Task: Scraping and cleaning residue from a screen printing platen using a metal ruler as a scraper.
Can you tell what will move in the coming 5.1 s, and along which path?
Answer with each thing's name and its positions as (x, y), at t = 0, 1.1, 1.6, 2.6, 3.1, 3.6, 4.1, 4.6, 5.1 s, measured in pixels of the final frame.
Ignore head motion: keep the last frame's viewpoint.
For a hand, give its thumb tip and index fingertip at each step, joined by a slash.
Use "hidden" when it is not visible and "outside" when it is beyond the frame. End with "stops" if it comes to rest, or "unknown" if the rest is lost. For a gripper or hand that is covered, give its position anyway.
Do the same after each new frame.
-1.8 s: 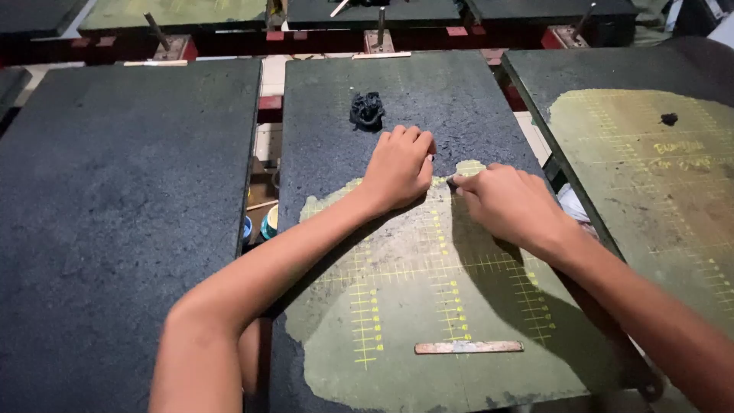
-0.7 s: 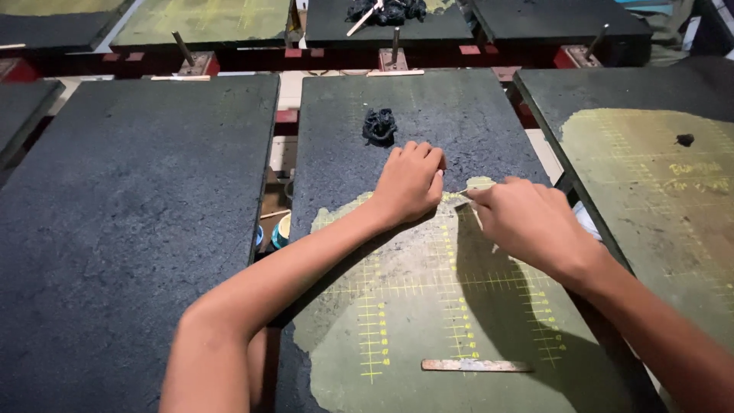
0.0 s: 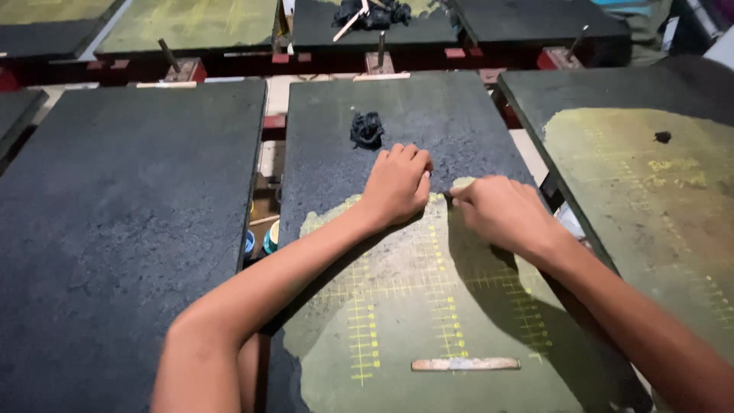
right hand: (462, 203)/(471, 218) (472, 207)/(467, 223) (472, 203)/(470, 217) (463, 209)/(455, 210) (460, 203)/(458, 212) (473, 204)/(472, 217) (466, 200)/(454, 205) (467, 209)/(460, 204) (460, 200)/(462, 215)

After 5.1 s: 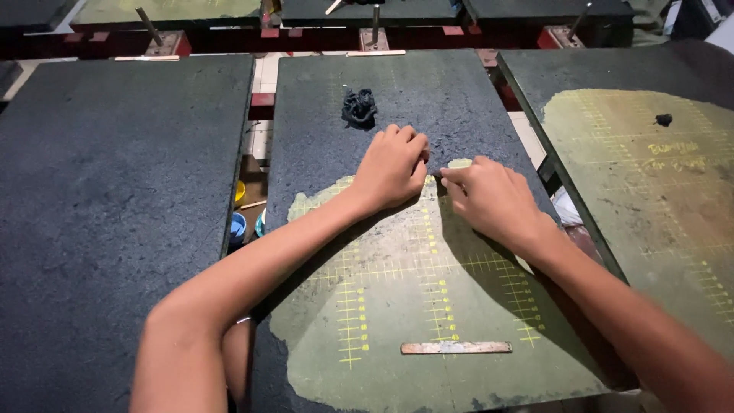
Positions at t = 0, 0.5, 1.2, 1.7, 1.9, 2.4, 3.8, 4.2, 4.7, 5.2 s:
right hand: (455, 181)/(457, 197) (462, 182)/(455, 188) (451, 175)/(450, 181) (452, 190)/(443, 194) (446, 185)/(450, 197) (452, 193)/(453, 207) (452, 184)/(456, 195) (444, 183)/(457, 196) (447, 182)/(445, 186) (447, 182)/(455, 198)

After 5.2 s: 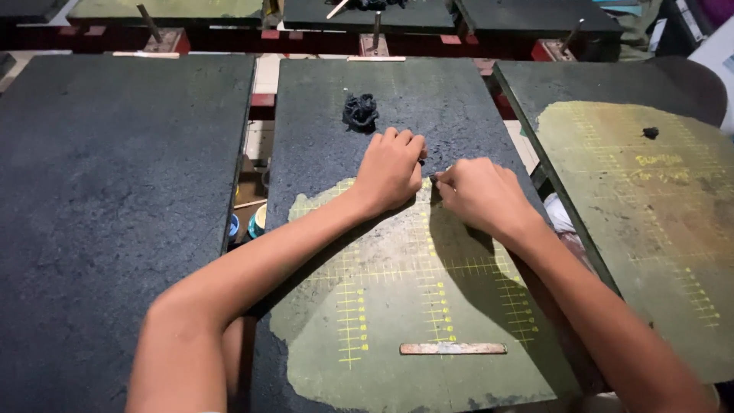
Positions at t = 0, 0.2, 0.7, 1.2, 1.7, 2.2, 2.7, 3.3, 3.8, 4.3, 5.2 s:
metal ruler: (435, 177) (435, 175) (435, 175) (453, 152) (439, 176) (441, 172) (501, 152) (537, 202) (536, 205) stops
left hand: (412, 162)/(418, 158) (411, 160)/(417, 158) (411, 163)/(418, 158) (413, 162)/(416, 158) (413, 164)/(417, 158) (426, 170)/(426, 166) (427, 174)/(426, 166) (435, 176)/(435, 170) (442, 169)/(434, 168) (438, 173)/(432, 161) (449, 168)/(439, 166)
right hand: (447, 186)/(453, 203) (448, 186)/(450, 200) (446, 188)/(445, 197) (460, 165)/(448, 160) (450, 188)/(445, 188) (453, 183)/(456, 198) (488, 138)/(482, 146) (492, 141)/(487, 131) stops

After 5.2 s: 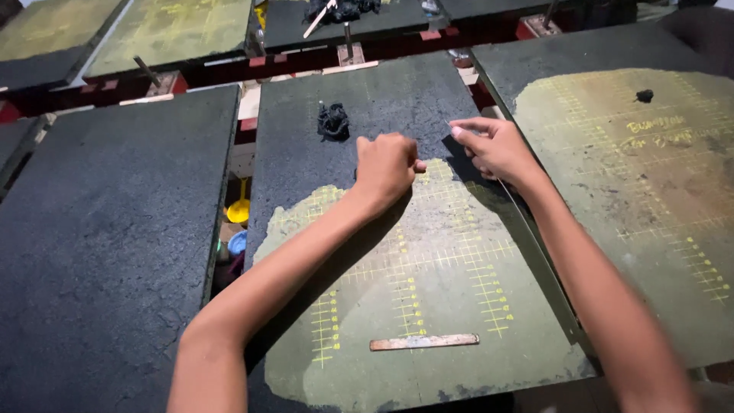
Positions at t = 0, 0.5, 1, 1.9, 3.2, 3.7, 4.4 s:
left hand: (421, 165)/(410, 164) (420, 152)/(407, 158) (427, 164)/(413, 157) (420, 152)/(402, 154) (424, 151)/(406, 147) (428, 172)/(392, 171) (409, 141)/(398, 155)

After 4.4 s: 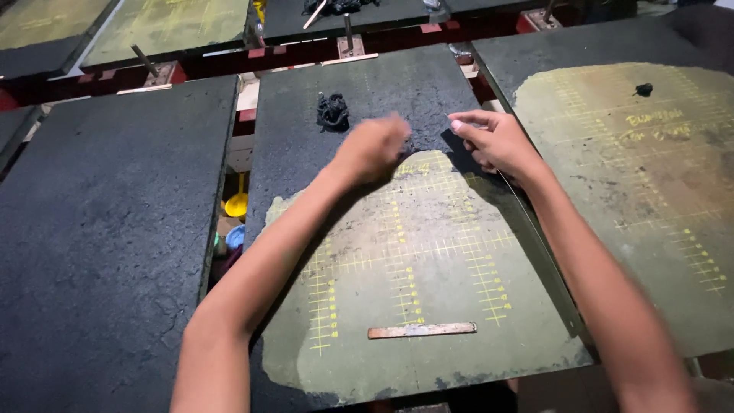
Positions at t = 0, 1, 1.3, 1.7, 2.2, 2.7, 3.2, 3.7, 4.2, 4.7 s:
left hand: (410, 132)/(398, 146) (412, 154)/(392, 153) (403, 142)/(390, 142) (426, 159)/(406, 151) (416, 147)/(406, 145) (415, 146)/(409, 146) (400, 101)/(388, 95) (374, 88)/(393, 62) (352, 86)/(341, 87) (345, 94)/(337, 81)

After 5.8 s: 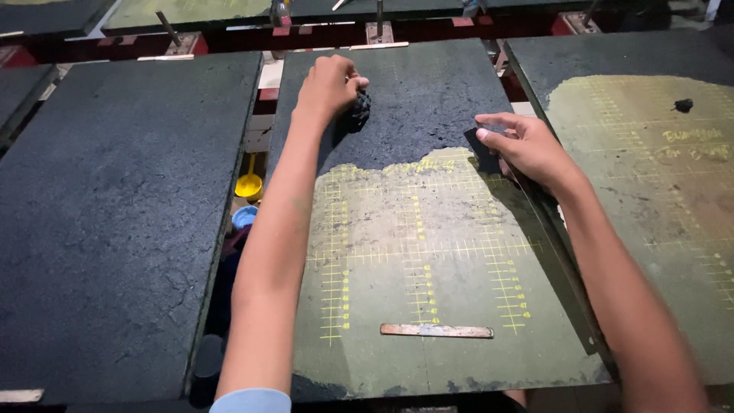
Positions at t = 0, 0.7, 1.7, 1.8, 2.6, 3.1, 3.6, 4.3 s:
metal ruler: (523, 193) (521, 189) (519, 185) (519, 185) (496, 133) (478, 138) (458, 138) (374, 182)
crumpled clump of black residue: (357, 107) (374, 94) (355, 89) (363, 91) (363, 102) (363, 108) (354, 109) (354, 109)
left hand: (367, 83)/(355, 86) (396, 101)/(379, 95) (366, 59)/(361, 49) (376, 51)/(379, 53) (404, 80)/(435, 29) (363, 108)/(360, 78) (354, 172)/(352, 153) (342, 153)/(338, 150)
right hand: (480, 133)/(474, 122) (482, 136)/(477, 117) (480, 136)/(476, 116) (480, 136)/(475, 117) (474, 135)/(470, 122) (478, 164)/(470, 117) (460, 153)/(458, 131) (385, 185)/(390, 197)

